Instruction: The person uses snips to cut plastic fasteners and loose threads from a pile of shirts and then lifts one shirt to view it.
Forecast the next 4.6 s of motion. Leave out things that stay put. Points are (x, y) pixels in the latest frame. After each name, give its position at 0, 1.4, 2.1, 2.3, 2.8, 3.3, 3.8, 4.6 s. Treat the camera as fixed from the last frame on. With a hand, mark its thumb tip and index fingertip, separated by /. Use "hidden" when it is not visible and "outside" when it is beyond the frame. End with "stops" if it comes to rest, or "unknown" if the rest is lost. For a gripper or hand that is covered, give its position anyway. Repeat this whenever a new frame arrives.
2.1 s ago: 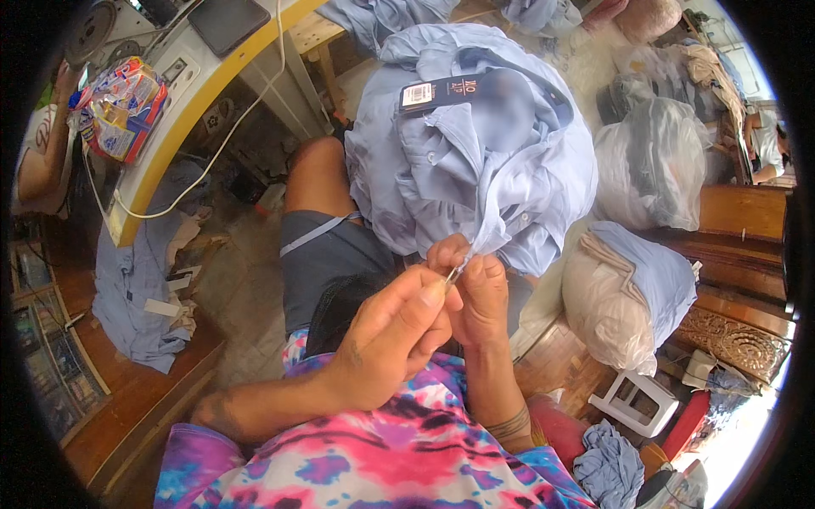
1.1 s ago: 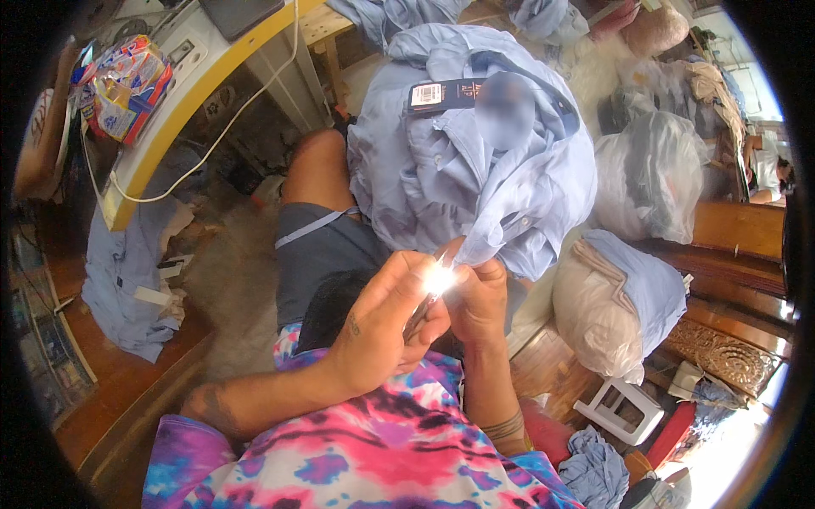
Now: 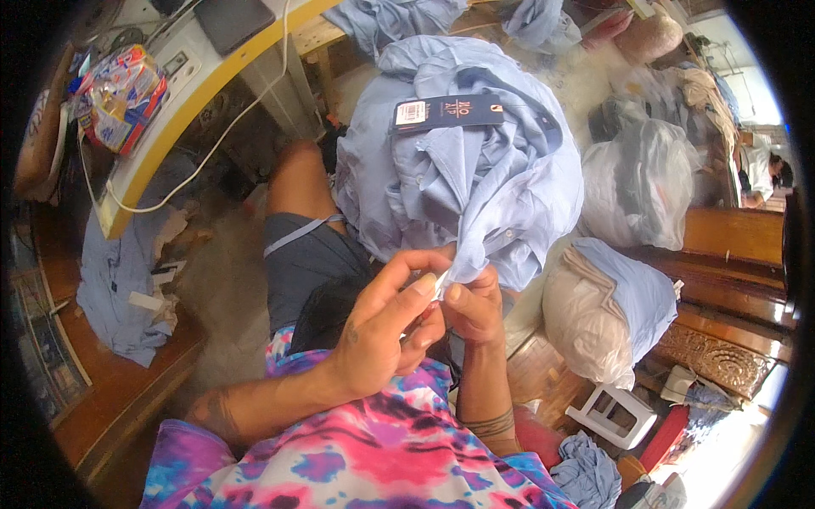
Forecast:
red-handled thread snips: (434, 291) (415, 281) (420, 279) (418, 275) (413, 264) (418, 243) (421, 242) (403, 270)
light blue shirt with navy hang tag: (474, 172) (464, 165) (465, 167) (466, 167) (476, 168) (486, 169) (492, 170) (484, 168)
left hand: (423, 276)/(447, 270) (417, 302)/(414, 281) (419, 300)/(412, 283) (420, 290)/(413, 270) (418, 278)/(407, 260) (429, 256)/(420, 245) (423, 244)/(421, 233) (422, 285)/(412, 268)
right hand: (450, 290)/(435, 273) (467, 267)/(450, 262) (462, 265)/(438, 261) (456, 267)/(433, 260) (438, 263)/(428, 253) (433, 264)/(428, 247) (442, 261)/(438, 242) (474, 247)/(449, 233)

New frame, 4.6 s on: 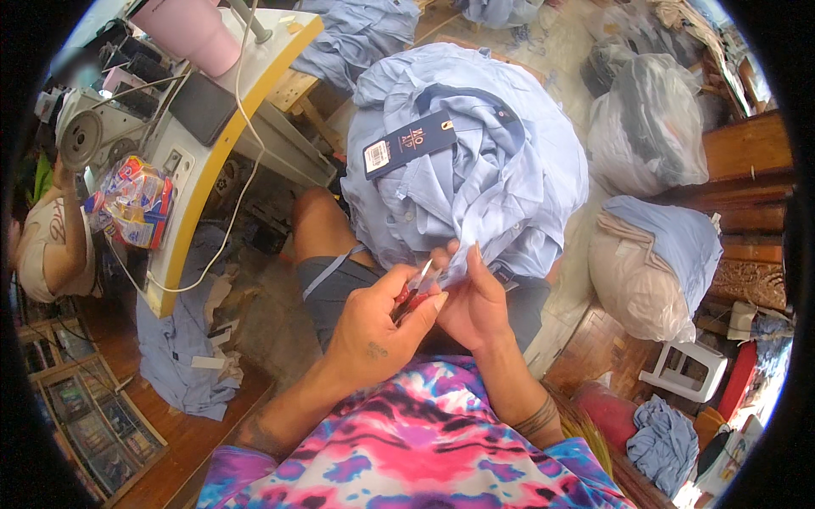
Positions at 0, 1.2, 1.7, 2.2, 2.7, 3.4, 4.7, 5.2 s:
right hand: (474, 250)/(448, 244) (462, 252)/(443, 251) (461, 255)/(441, 252) (463, 255)/(439, 252) (462, 255)/(440, 251) (453, 264)/(444, 257) (458, 254)/(443, 250) (456, 257)/(443, 251)

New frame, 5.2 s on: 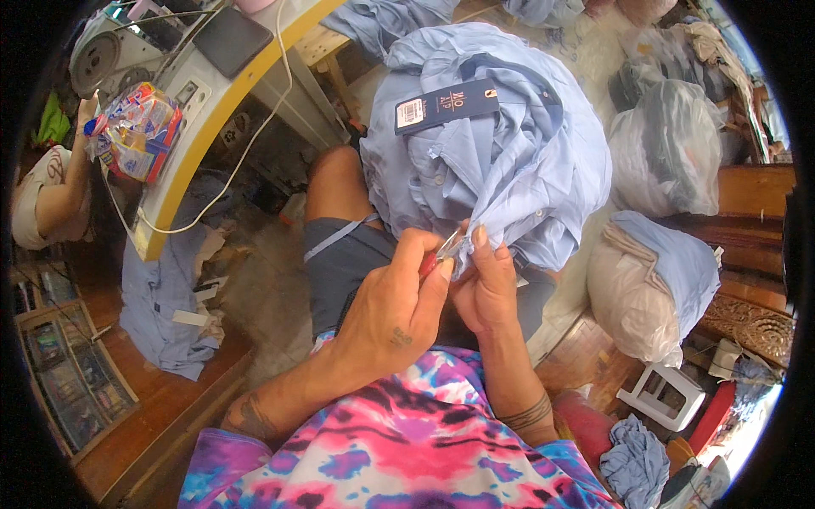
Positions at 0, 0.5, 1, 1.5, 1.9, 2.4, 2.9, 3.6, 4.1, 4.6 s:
red-handled thread snips: (438, 255) (443, 252) (449, 252) (441, 242) (440, 234) (438, 189) (431, 150) (426, 185) (418, 178) (430, 171)
light blue shirt with navy hang tag: (489, 146) (492, 147) (502, 156) (507, 156) (506, 155) (511, 158) (505, 137) (488, 127) (477, 126) (476, 118)
left hand: (447, 265)/(438, 253) (448, 263)/(440, 244) (450, 265)/(444, 243) (447, 257)/(436, 236) (451, 243)/(441, 228) (450, 204)/(442, 189) (443, 158)/(443, 148) (432, 203)/(432, 175) (428, 181)/(428, 164) (440, 171)/(438, 154)
right hand: (480, 232)/(466, 225) (479, 240)/(468, 231) (478, 238)/(463, 231) (469, 237)/(456, 224) (467, 242)/(452, 233) (456, 246)/(442, 220) (432, 254)/(431, 217) (464, 178)/(434, 172) (453, 179)/(441, 171) (468, 179)/(450, 177)

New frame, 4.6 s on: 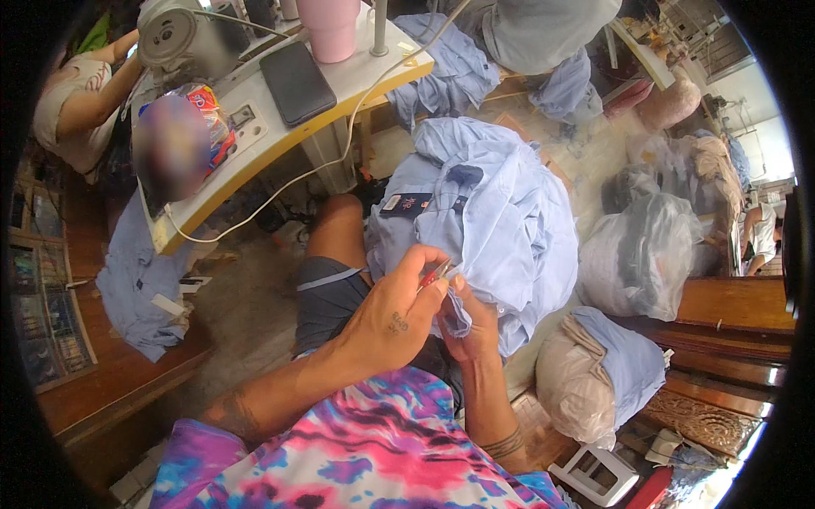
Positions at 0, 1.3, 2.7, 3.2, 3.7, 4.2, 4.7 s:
red-handled thread snips: (433, 275) (577, 176) (419, 302) (427, 300) (443, 300) (439, 273) (443, 257)
left hand: (441, 280)/(442, 262) (578, 197)/(579, 183) (424, 310)/(430, 298) (434, 306)/(441, 299) (447, 306)/(455, 306) (443, 281)/(449, 283) (448, 264)/(455, 265)
right hand: (456, 280)/(442, 270) (566, 229)/(548, 212) (443, 302)/(437, 301) (457, 306)/(449, 302) (462, 315)/(455, 313) (460, 321)/(444, 323) (465, 329)/(448, 336)

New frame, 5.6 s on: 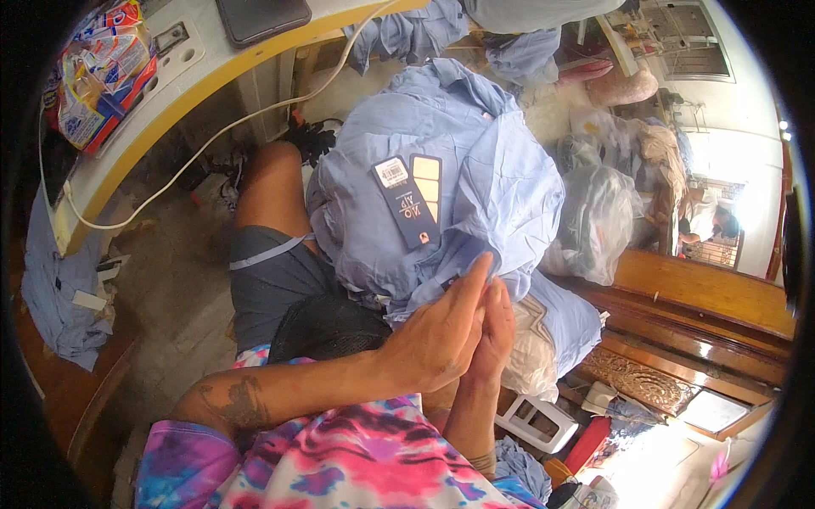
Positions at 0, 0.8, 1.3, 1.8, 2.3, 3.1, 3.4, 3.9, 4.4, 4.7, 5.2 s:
red-handled thread snips: hidden (448, 290) (496, 241) (697, 96) (364, 232) (405, 265) (402, 264) (398, 266) (404, 273) (402, 274) (412, 264)
light blue shirt with navy hang tag: (452, 204) (459, 202) (533, 237) (643, 265) (454, 199) (450, 196) (449, 196) (446, 197) (443, 198) stops
left hand: (480, 316)/(480, 258) (464, 299)/(460, 269) (509, 280)/(503, 233) (682, 122)/(685, 101) (377, 247)/(375, 252) (414, 270)/(403, 269) (409, 270)/(398, 271) (403, 273)/(393, 270) (411, 287)/(411, 274) (408, 287)/(410, 278) (410, 278)/(406, 262)
right hand: (494, 293)/(484, 273) (499, 277)/(489, 277) (625, 275)/(608, 267) (654, 339)/(637, 337) (433, 256)/(418, 250) (430, 263)/(417, 262) (428, 267)/(418, 265) (425, 273)/(420, 267) (435, 272)/(426, 265) (433, 272)/(424, 268) (425, 280)/(420, 274)

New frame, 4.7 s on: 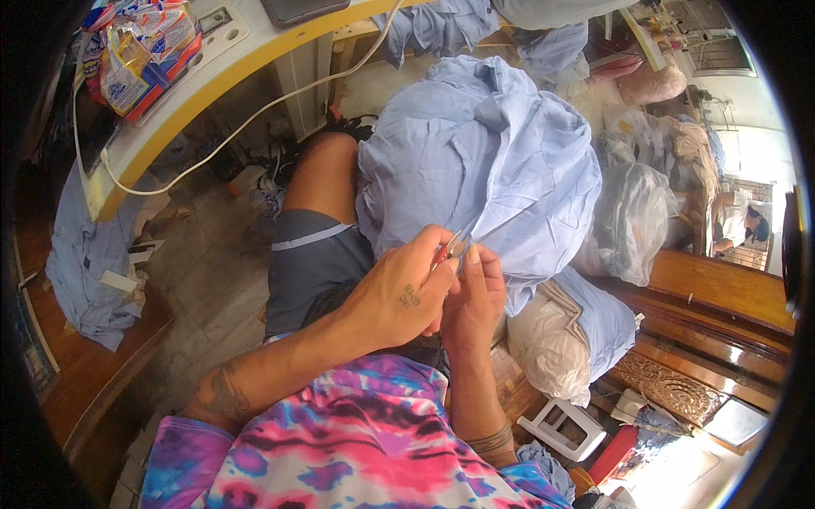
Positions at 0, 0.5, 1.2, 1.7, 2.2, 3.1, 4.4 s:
red-handled thread snips: (446, 251) (455, 242) (452, 202) (451, 177) (467, 201) (463, 190) hidden
light blue shirt with navy hang tag: (484, 178) (487, 182) (485, 176) (490, 171) (493, 167) (479, 165) (513, 175)
left hand: (451, 262)/(453, 256) (454, 254)/(449, 240) (454, 211)/(456, 214) (456, 194)/(460, 180) (473, 210)/(466, 187) (470, 195)/(471, 190) (519, 214)/(520, 186)
right hand: (476, 252)/(466, 249) (468, 259)/(462, 254) (471, 249)/(471, 245) (496, 243)/(480, 243) (502, 183)/(482, 203) (496, 194)/(485, 219) (547, 110)/(542, 102)

